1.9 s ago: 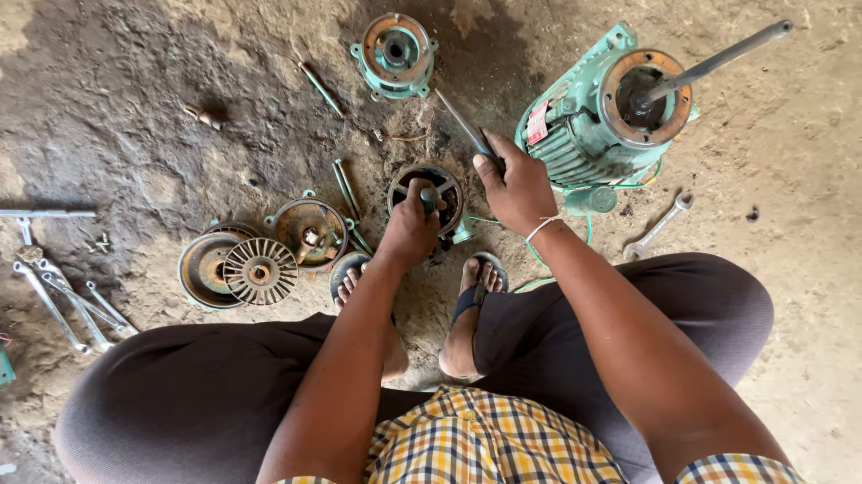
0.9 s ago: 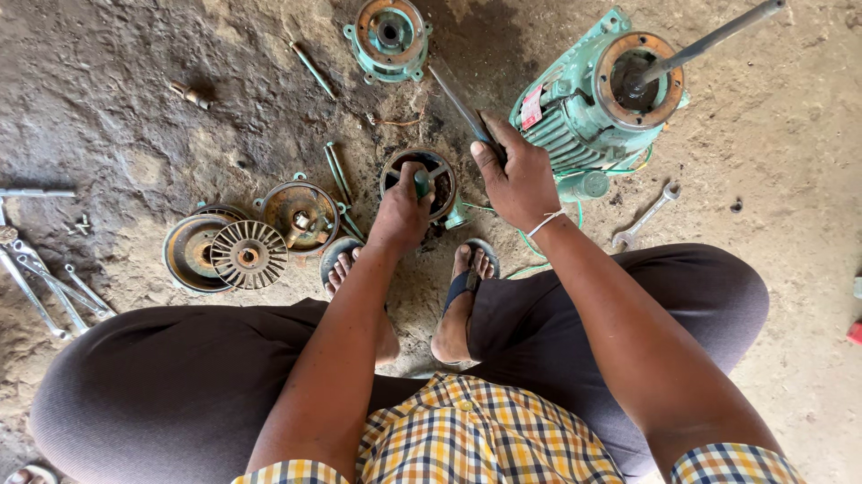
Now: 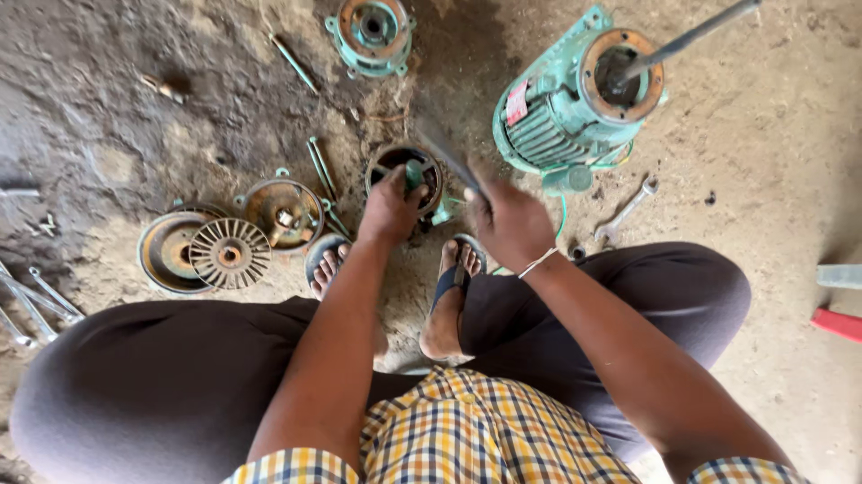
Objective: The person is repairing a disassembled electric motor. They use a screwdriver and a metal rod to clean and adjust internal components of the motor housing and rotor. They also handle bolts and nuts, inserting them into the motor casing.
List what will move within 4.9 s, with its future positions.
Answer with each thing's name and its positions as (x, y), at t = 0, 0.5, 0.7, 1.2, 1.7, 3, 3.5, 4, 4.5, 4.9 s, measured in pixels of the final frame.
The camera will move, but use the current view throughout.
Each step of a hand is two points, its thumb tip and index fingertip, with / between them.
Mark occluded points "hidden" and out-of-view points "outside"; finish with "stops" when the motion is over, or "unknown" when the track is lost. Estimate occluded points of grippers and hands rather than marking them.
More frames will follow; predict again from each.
green-handled screwdriver: (414, 175) (413, 175) (410, 177) (401, 164) (397, 166) hidden (336, 180) (349, 168) (361, 157) (361, 157)
dark flat metal rod: (451, 157) (454, 143) (432, 165) (479, 132) (457, 150) (486, 141) (485, 246) (474, 205) (470, 168) (470, 168)
left hand: (425, 186)/(411, 162) (422, 189)/(416, 165) (421, 186)/(412, 160) (408, 179)/(393, 153) (403, 182)/(392, 150) (423, 172)/(403, 141) (351, 188)/(328, 174) (366, 215)/(355, 189) (291, 176)/(284, 169) (344, 162)/(319, 141)
right hand: (470, 200)/(470, 157) (463, 190)/(467, 143) (455, 203)/(455, 162) (486, 191)/(499, 150) (467, 187)/(475, 154) (484, 183)/(498, 141) (501, 266)/(501, 252) (489, 261)/(490, 240) (677, 234)/(679, 188) (592, 183)/(599, 145)

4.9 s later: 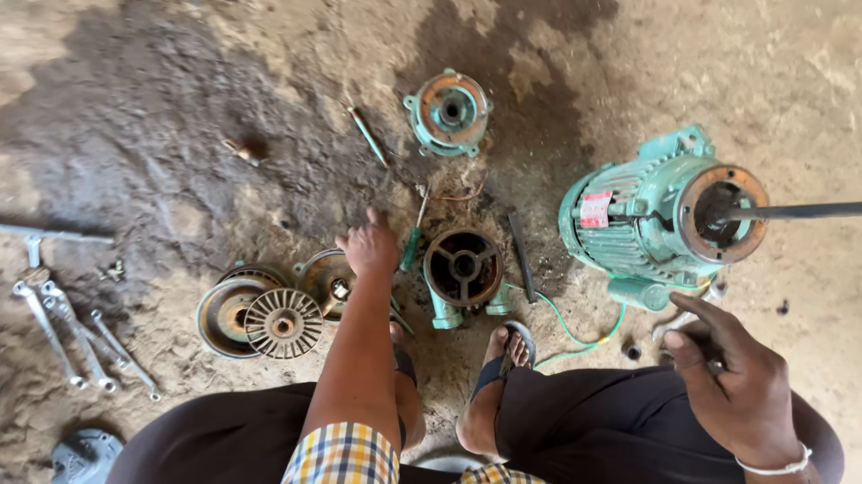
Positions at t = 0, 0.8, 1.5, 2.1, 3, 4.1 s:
bunch of long green bolts: hidden hidden (395, 246) (350, 118) (354, 187) (261, 230)
long green bolt: (368, 137) (368, 137) (368, 137) (368, 137) (368, 137) (818, 156)
left hand: (390, 228)/(368, 204) (419, 303)/(400, 290) (405, 264)/(387, 258) (375, 137)/(342, 140) (361, 186)/(345, 198) (256, 195)/(264, 205)
right hand: (671, 336)/(681, 296) (669, 335)/(669, 299) (649, 341)/(653, 307) (638, 346)/(643, 316) (631, 343)/(625, 308) outside

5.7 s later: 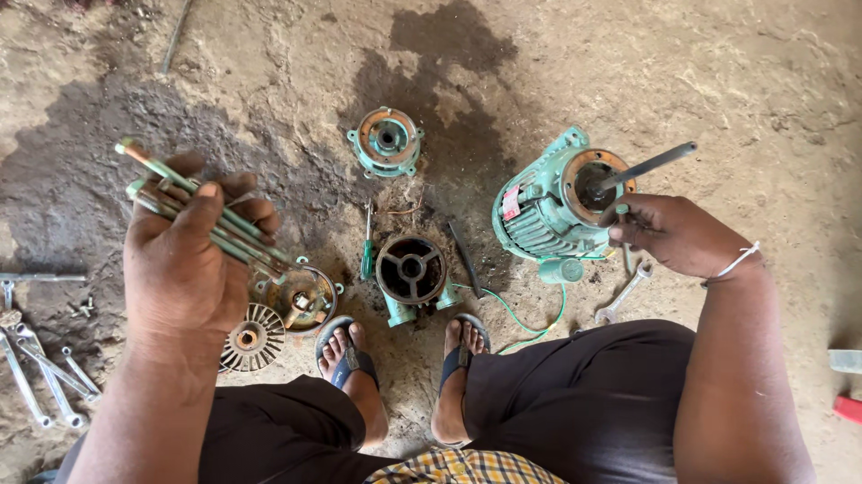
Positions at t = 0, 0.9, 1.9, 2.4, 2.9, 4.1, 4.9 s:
bunch of long green bolts: (202, 215) (279, 240) (668, 292) (636, 290) (628, 276) (626, 262) (624, 258)
long green bolt: (624, 231) (491, 284) hidden hidden hidden hidden hidden
left hand: (211, 188)/(204, 168) (290, 266)/(295, 248) (359, 314)/(370, 299) (394, 159)/(402, 162) (398, 163)/(405, 165) (402, 161)/(426, 164) (401, 165)/(400, 164)
right hand: (607, 236)/(603, 223) (469, 259)/(459, 264) (651, 266)/(644, 276) (615, 270)/(611, 282) (611, 253)/(604, 264) (605, 241)/(598, 254) (607, 237)/(598, 251)

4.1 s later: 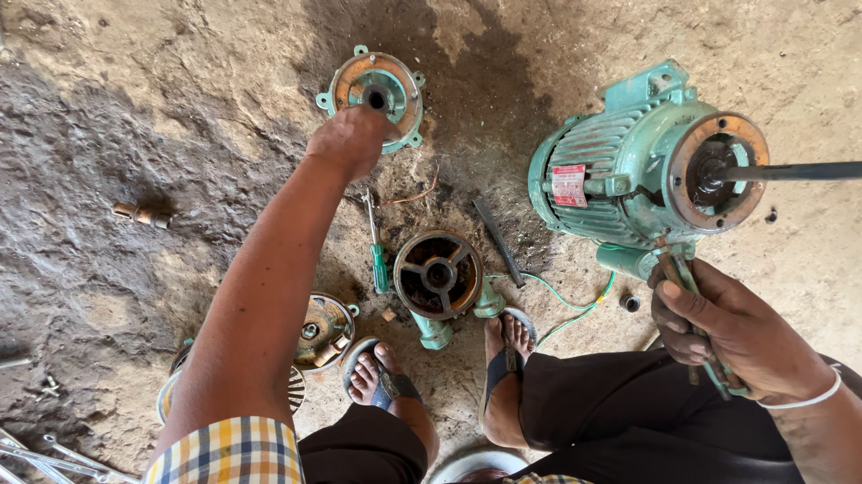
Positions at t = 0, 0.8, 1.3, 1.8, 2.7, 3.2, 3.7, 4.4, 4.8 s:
bunch of long green bolts: (698, 320) (696, 316) (696, 315) (701, 316) (701, 311) (703, 308) (702, 308) (710, 304) (706, 318)
left hand: (367, 139)/(401, 136) (366, 140)/(365, 135) (377, 159)/(408, 106) (380, 142)/(414, 107) (350, 150)/(354, 153) (374, 146)/(383, 107) (364, 134)/(390, 108) (360, 142)/(358, 111) (397, 203)/(378, 148)
right hand: (669, 287)/(653, 295) (673, 284)/(655, 292) (672, 284)/(653, 290) (677, 281)/(662, 292) (676, 283)/(662, 295) (675, 277)/(660, 290) (677, 278)/(664, 289) (689, 277)/(676, 290) (678, 289)/(662, 297)

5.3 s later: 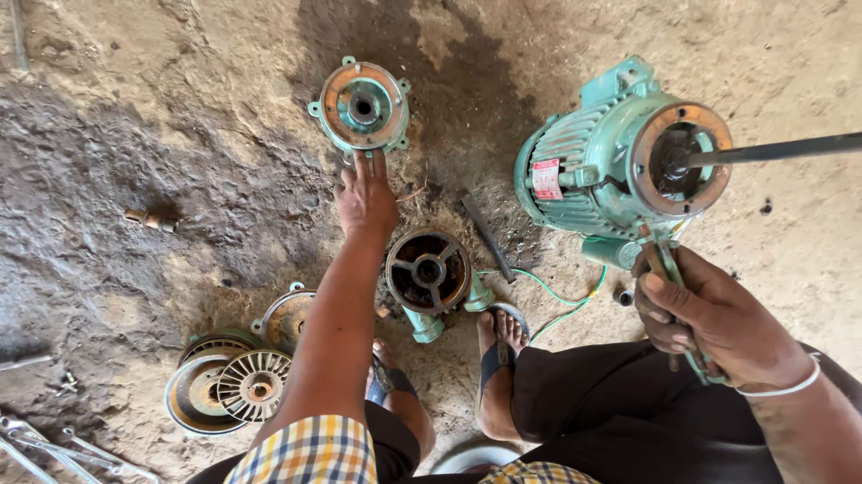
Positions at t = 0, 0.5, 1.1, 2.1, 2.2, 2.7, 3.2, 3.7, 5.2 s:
bunch of long green bolts: (675, 302) (682, 311) (554, 361) outside outside outside outside outside outside
round green end cover with rusty flange: (362, 108) (362, 108) (362, 108) (362, 108) (362, 108) (362, 108) (362, 108) (362, 108) (320, 110)
left hand: (381, 199)/(372, 142) (367, 182)/(359, 150) (426, 265)/(436, 251) outside outside outside outside outside outside
right hand: (654, 275)/(638, 283) (657, 278)/(643, 286) (548, 371)/(529, 322) (277, 176)/(276, 161) (328, 134)/(322, 120) (382, 132)/(370, 122) (379, 135)/(366, 128) (364, 141)/(370, 124) (357, 137)/(366, 87)

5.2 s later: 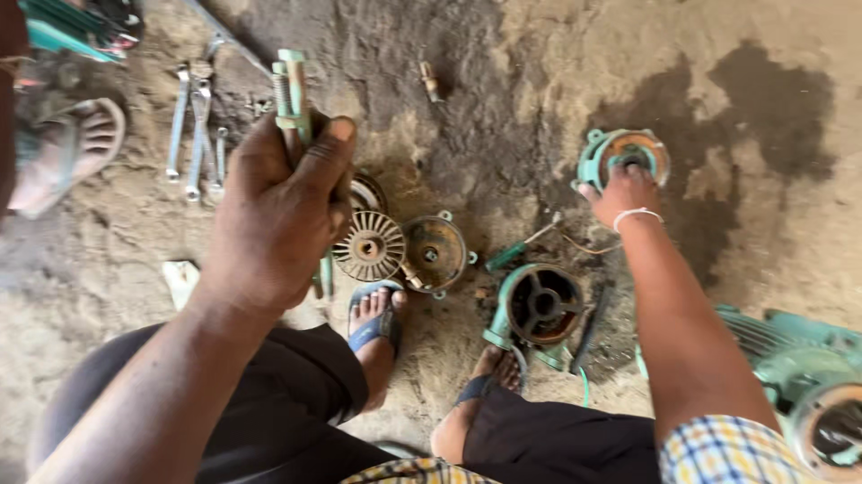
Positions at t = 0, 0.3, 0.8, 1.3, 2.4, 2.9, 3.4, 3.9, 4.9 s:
bunch of long green bolts: (302, 155) (299, 148) (353, 129) (340, 144) (370, 130) (387, 134) (358, 135) (364, 128) (370, 123)
round green end cover with rusty flange: (624, 165) (577, 201) (571, 207) (571, 207) (558, 212) (563, 225) (561, 224) (559, 221) (568, 203)
left hand: (346, 130)/(337, 165) (343, 125)/(334, 159) (405, 108)/(391, 142) (385, 134)/(377, 160) (416, 132)/(385, 157) (424, 141)/(406, 143) (397, 142)/(371, 171) (400, 136)/(380, 164) (407, 135)/(387, 166)
right hand: (586, 190)/(622, 171) (558, 217)/(585, 220) (417, 276)/(424, 262) (507, 204)/(506, 198) (552, 218)/(551, 215) (549, 211)/(566, 207) (541, 193)/(562, 221) (538, 208)/(557, 200) (567, 189)/(573, 185)

